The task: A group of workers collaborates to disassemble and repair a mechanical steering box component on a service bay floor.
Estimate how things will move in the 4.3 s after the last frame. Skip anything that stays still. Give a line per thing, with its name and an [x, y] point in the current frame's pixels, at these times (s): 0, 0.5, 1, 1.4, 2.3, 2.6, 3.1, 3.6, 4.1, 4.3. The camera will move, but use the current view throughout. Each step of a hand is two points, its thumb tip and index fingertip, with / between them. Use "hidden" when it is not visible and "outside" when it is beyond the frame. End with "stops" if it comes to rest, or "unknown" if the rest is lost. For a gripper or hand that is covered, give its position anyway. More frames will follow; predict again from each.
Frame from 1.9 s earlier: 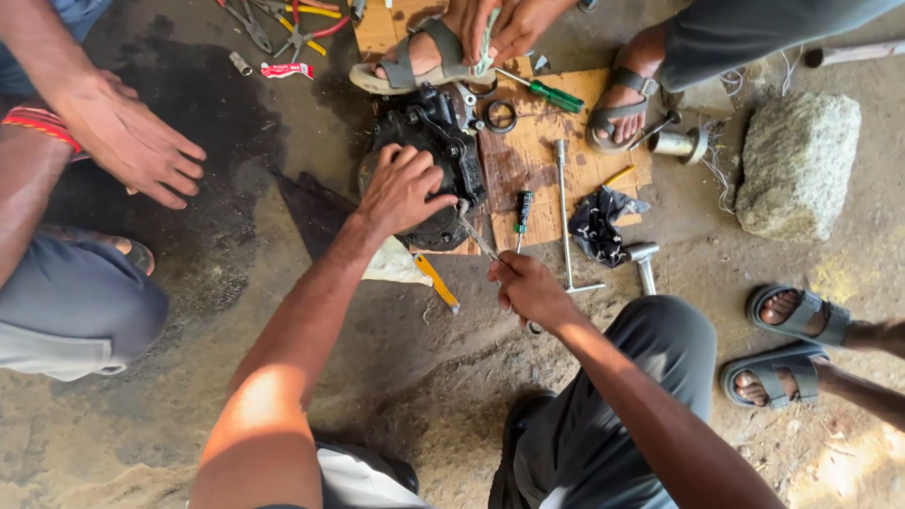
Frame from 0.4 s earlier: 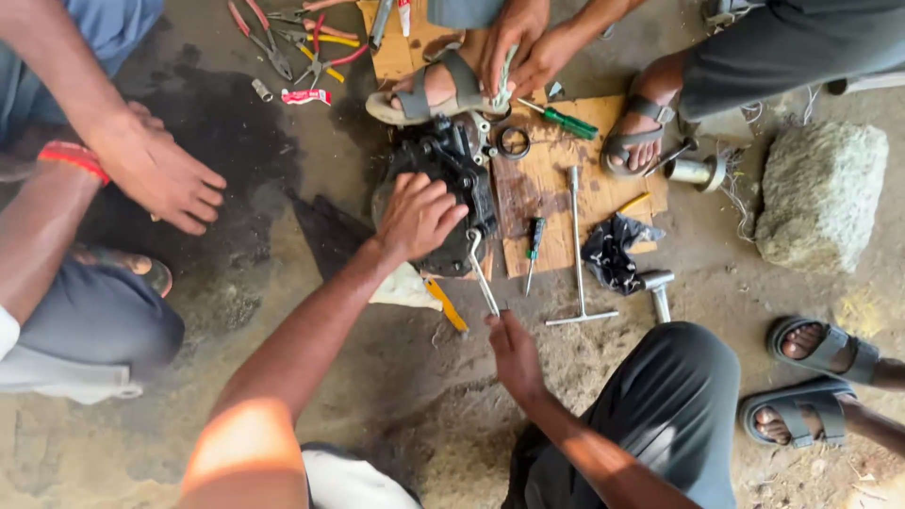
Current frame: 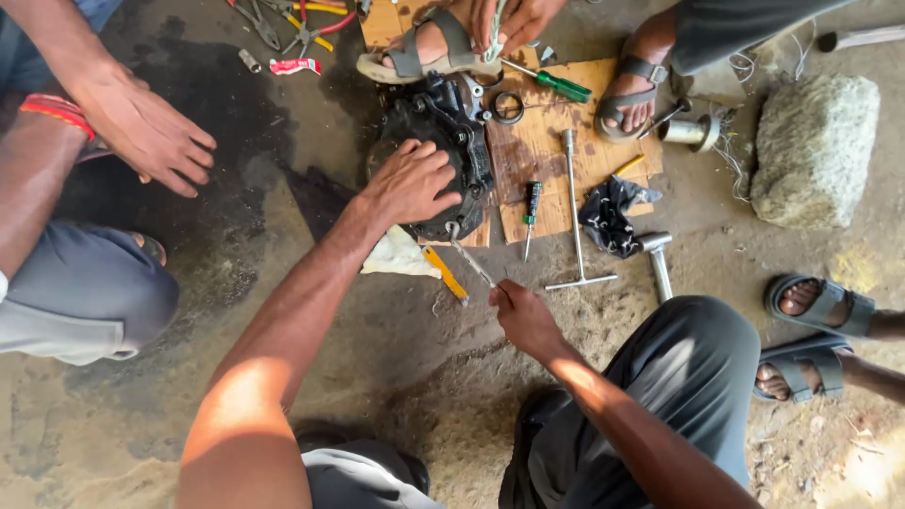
silver offset ring spanner: [484, 274] [478, 276] [471, 282] [471, 293] [466, 278] [466, 282] [466, 291] [469, 292] [467, 299] [474, 299]
left hand: [458, 199]/[440, 186] [458, 181]/[440, 181] [468, 182]/[443, 188] [465, 174]/[442, 183] [437, 232]/[430, 201] [436, 237]/[426, 196] [436, 238]/[428, 200] [441, 237]/[428, 212] [440, 239]/[429, 219] [437, 239]/[427, 224]
right hand: [497, 290]/[494, 301] [488, 285]/[491, 308] [478, 291]/[490, 316] [478, 307]/[480, 323] [473, 290]/[471, 307] [476, 293]/[474, 313] [473, 302]/[481, 330] [473, 303]/[479, 332] [471, 306]/[478, 329] [471, 312]/[477, 332]

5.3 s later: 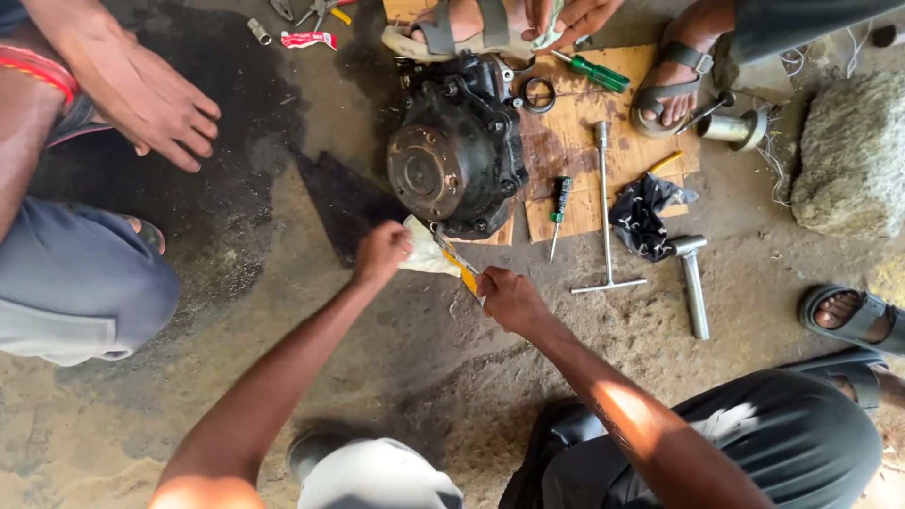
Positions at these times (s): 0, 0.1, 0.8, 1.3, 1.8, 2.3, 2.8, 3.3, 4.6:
silver offset ring spanner: [467, 267] [465, 264] [464, 276] [464, 284] [446, 282] [470, 266] [470, 264] [468, 249] [448, 219]
black steering box housing: [457, 144] [457, 144] [459, 150] [464, 151] [454, 148] [454, 148] [459, 154] [464, 137] [471, 133]
left hand: [402, 233]/[407, 232] [421, 230]/[425, 233] [437, 227]/[423, 221] [439, 225]/[418, 216] [428, 229]/[431, 239] [429, 225]/[429, 240] [419, 118]/[410, 123] [437, 86]/[435, 108] [406, 173]/[414, 164]
right hand: [481, 277]/[481, 290] [480, 280]/[478, 295] [469, 289]/[478, 310] [468, 296]/[465, 304] [450, 295]/[452, 305] [475, 280]/[484, 284] [477, 278]/[487, 291] [474, 261]/[485, 284] [447, 224]/[450, 234]

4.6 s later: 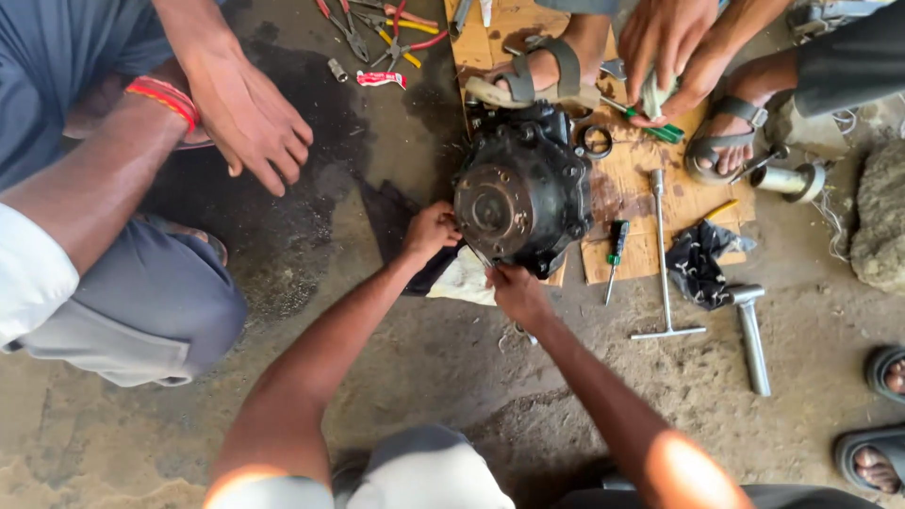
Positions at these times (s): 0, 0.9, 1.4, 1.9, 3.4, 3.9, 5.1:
silver offset ring spanner: [488, 266] [483, 266] [478, 272] [479, 289] [468, 230] [466, 232] hidden
left hand: [450, 219]/[458, 212] [455, 220]/[457, 225] [457, 178]/[459, 182] [553, 207]/[529, 211] [459, 170]/[463, 174] [464, 169]/[462, 179] [474, 136]/[483, 152]
right hand: [490, 269]/[490, 280] [484, 274]/[485, 293] [476, 282]/[480, 299] [480, 295]/[482, 311] [470, 237]/[467, 255] [460, 242]/[453, 255] [440, 252]/[447, 242]

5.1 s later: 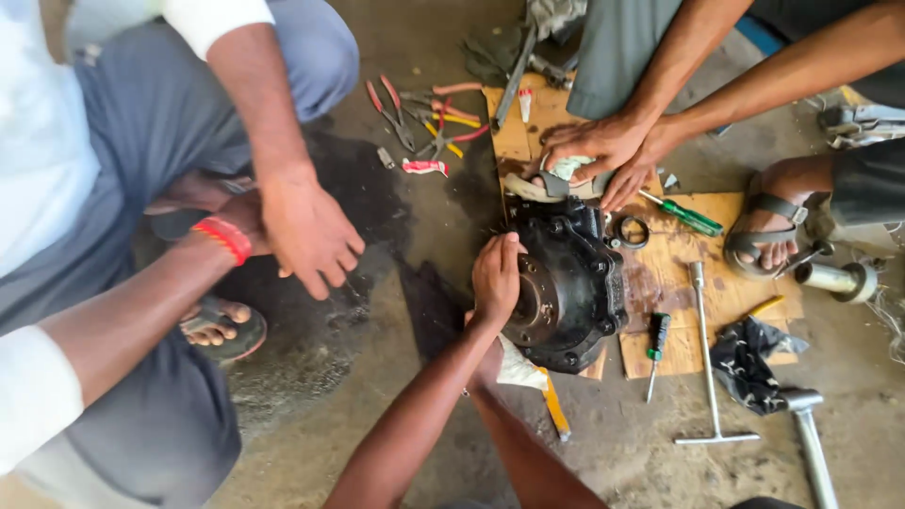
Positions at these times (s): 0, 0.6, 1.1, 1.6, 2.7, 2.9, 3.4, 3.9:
silver offset ring spanner: hidden [488, 327] [496, 327] hidden [480, 380] [497, 347] [557, 232] [543, 211]
left hand: [509, 235]/[516, 248] [470, 259]/[476, 260] [476, 261]/[478, 264] [513, 232]/[508, 249] [497, 241]/[497, 240] [480, 245]/[484, 236] [547, 278]/[495, 236] [541, 270]/[500, 231]
right hand: [461, 339]/[467, 327] [491, 355]/[485, 359] [501, 353]/[494, 355] [486, 331]/[488, 338] [497, 388]/[502, 399] [612, 415]/[612, 420] [573, 237]/[580, 242] [562, 204]/[564, 203]

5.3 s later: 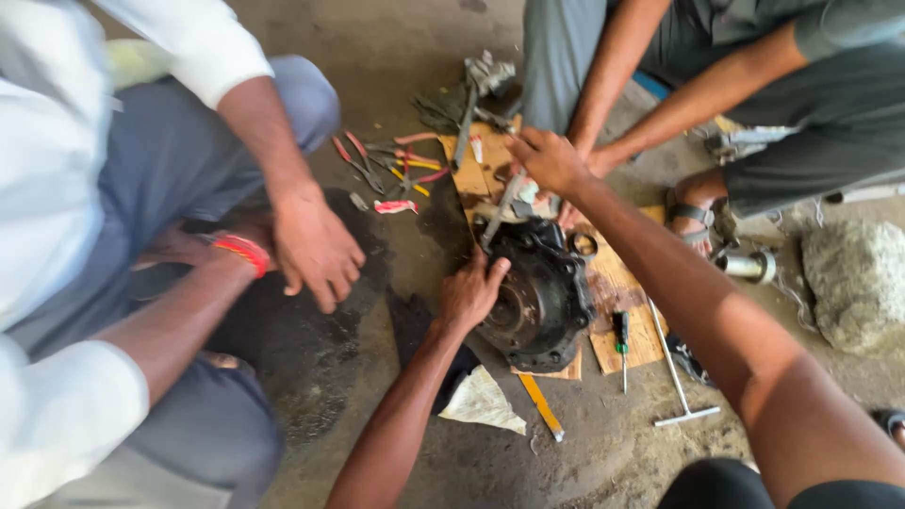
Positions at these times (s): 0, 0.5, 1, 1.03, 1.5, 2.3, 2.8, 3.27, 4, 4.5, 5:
silver offset ring spanner: [506, 201] [521, 202] [515, 202] [515, 202] [514, 210] [526, 197] [535, 198] [555, 209] [562, 227] [576, 227] [562, 211]
left hand: [505, 261]/[479, 245] [540, 264]/[516, 252] [530, 263]/[496, 247] [530, 263]/[495, 247] [519, 268]/[485, 248] [537, 274]/[501, 253] [538, 285]/[510, 251] [533, 279]/[510, 245] stops
right hand: [510, 140]/[519, 152] [514, 132]/[511, 153] [513, 131]/[519, 158] [513, 132]/[519, 160] [520, 143]/[523, 171] [551, 109]/[556, 139] [532, 110]/[543, 138] [562, 128]/[562, 162] [600, 157]/[593, 183] [621, 177]/[608, 199] [612, 149]/[604, 174]

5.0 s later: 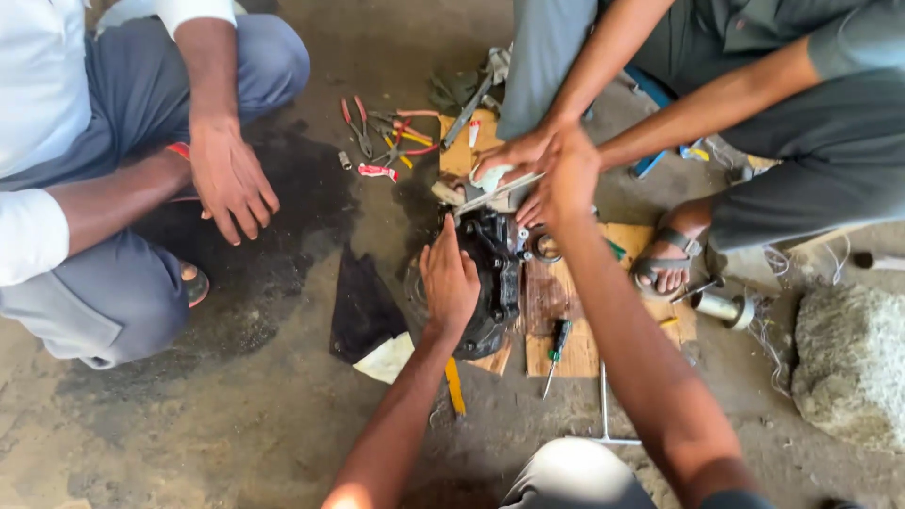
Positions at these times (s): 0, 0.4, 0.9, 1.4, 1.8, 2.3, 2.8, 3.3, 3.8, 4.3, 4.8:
silver offset ring spanner: [506, 189] [530, 240] [524, 236] [508, 279] [509, 290] [487, 301] [491, 291] [492, 279] [560, 294] [545, 302] [545, 302]
black steering box housing: [470, 284] [462, 261] [456, 258] [459, 258] [468, 248] [449, 270] [460, 258] [455, 252] [460, 267] [459, 284] [464, 283]
left hand: [464, 255]/[449, 216] [479, 279]/[479, 247] [479, 282]/[478, 243] [476, 284]/[482, 247] [487, 273]/[491, 242] [480, 271]/[499, 263] [482, 273]/[501, 260] [480, 246]/[497, 224] [416, 226]/[421, 237] [410, 237]/[412, 240] [414, 238]/[418, 246]
right hand: [573, 130]/[559, 157] [604, 212]/[586, 234] [557, 245]/[564, 251] [542, 343]/[531, 328] [519, 338]/[515, 360] [493, 352]/[502, 401] [496, 350]/[501, 390] [504, 334]/[505, 368] [576, 346]/[566, 373] [477, 214]/[497, 217] [468, 208]/[500, 222]

